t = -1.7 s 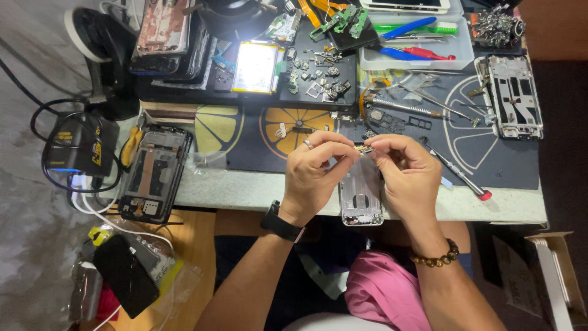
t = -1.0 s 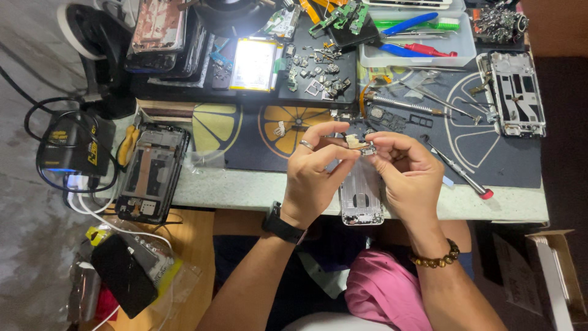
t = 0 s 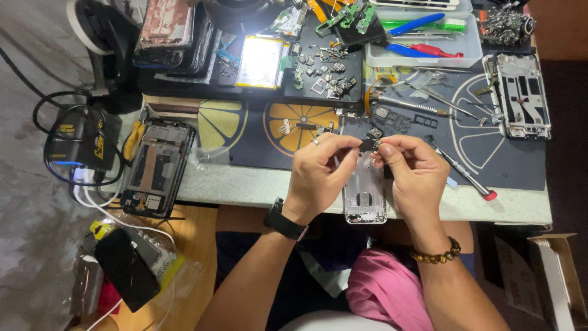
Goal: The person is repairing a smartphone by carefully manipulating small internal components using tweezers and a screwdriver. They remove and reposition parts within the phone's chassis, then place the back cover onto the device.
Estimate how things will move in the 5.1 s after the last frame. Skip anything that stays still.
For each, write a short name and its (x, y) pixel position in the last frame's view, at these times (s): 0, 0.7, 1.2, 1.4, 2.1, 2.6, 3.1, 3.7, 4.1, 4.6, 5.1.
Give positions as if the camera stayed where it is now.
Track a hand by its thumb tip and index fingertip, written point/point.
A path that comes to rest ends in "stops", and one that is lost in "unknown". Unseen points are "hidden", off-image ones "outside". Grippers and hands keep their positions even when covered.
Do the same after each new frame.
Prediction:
small black flex-cable component: (369, 144) (402, 131) (487, 108) (490, 99) stops
silver iPhone back housing: (365, 189) (365, 189) (365, 189) (365, 189) (365, 189) (365, 189) (359, 175) (407, 158) (424, 147) (409, 164) (410, 155)
left hand: (355, 152)/(356, 144) (357, 148)/(353, 128) (333, 136)/(332, 120) (340, 137)/(340, 130) (343, 145)/(342, 133) (345, 146)/(344, 133) (344, 144)/(344, 134) (345, 145)/(347, 134) (352, 147)/(352, 133) (362, 155)/(362, 143) (357, 160)/(357, 152)
right hand: (384, 146)/(384, 141) (424, 136)/(423, 131) (496, 111)/(500, 104) (387, 151)/(390, 145) (413, 128)/(416, 132) (474, 133)/(469, 129) (353, 224)/(353, 211) (440, 187)/(452, 175) (459, 178)/(469, 167) (447, 177)/(451, 169) (446, 176)/(456, 155)

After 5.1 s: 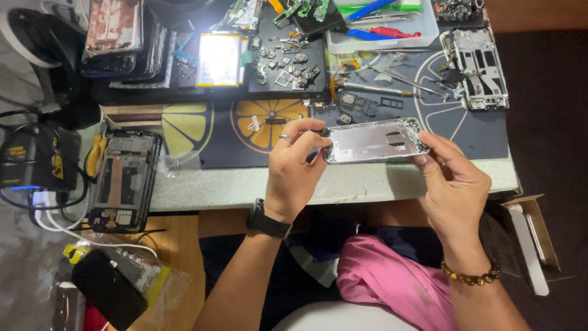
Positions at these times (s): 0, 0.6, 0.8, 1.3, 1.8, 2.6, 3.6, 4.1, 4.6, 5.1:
silver iPhone back housing: (375, 141) (371, 141) (369, 142) (367, 144) (441, 103) hidden (479, 76) stops
pink iPhone back housing: hidden hidden hidden hidden hidden hidden hidden hidden (540, 233) (564, 183)
left hand: (327, 150)/(326, 142) (355, 164)/(328, 112) (353, 167)/(326, 109) (355, 172)/(329, 114) (356, 178)/(326, 110) (328, 136)/(317, 106) (341, 157)/(334, 136) (340, 160)/(333, 139) stops
right hand: (415, 157)/(422, 135) (400, 162)/(417, 145) (397, 164)/(417, 143) (396, 166)/(415, 142) (482, 131)/(482, 120) outside/(585, 76) (513, 216)/(530, 230) (520, 227)/(525, 232) (552, 231)/(557, 222) outside

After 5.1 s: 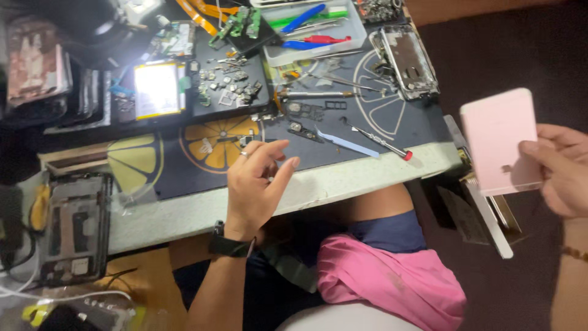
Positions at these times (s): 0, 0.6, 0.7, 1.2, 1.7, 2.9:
pink iPhone back housing: (502, 142) (303, 159) (305, 151) (301, 140) (306, 138) (317, 174)
left hand: (295, 161)/(286, 145) (274, 150)/(271, 136) (267, 146)/(266, 132) (248, 144)/(247, 119) (256, 148)/(244, 118) (284, 189)/(285, 177)
right hand: (528, 145)/(521, 131) (325, 145)/(321, 131) (334, 147)/(331, 129) (344, 145)/(347, 145) (335, 157)/(355, 112) (348, 145)/(343, 122)

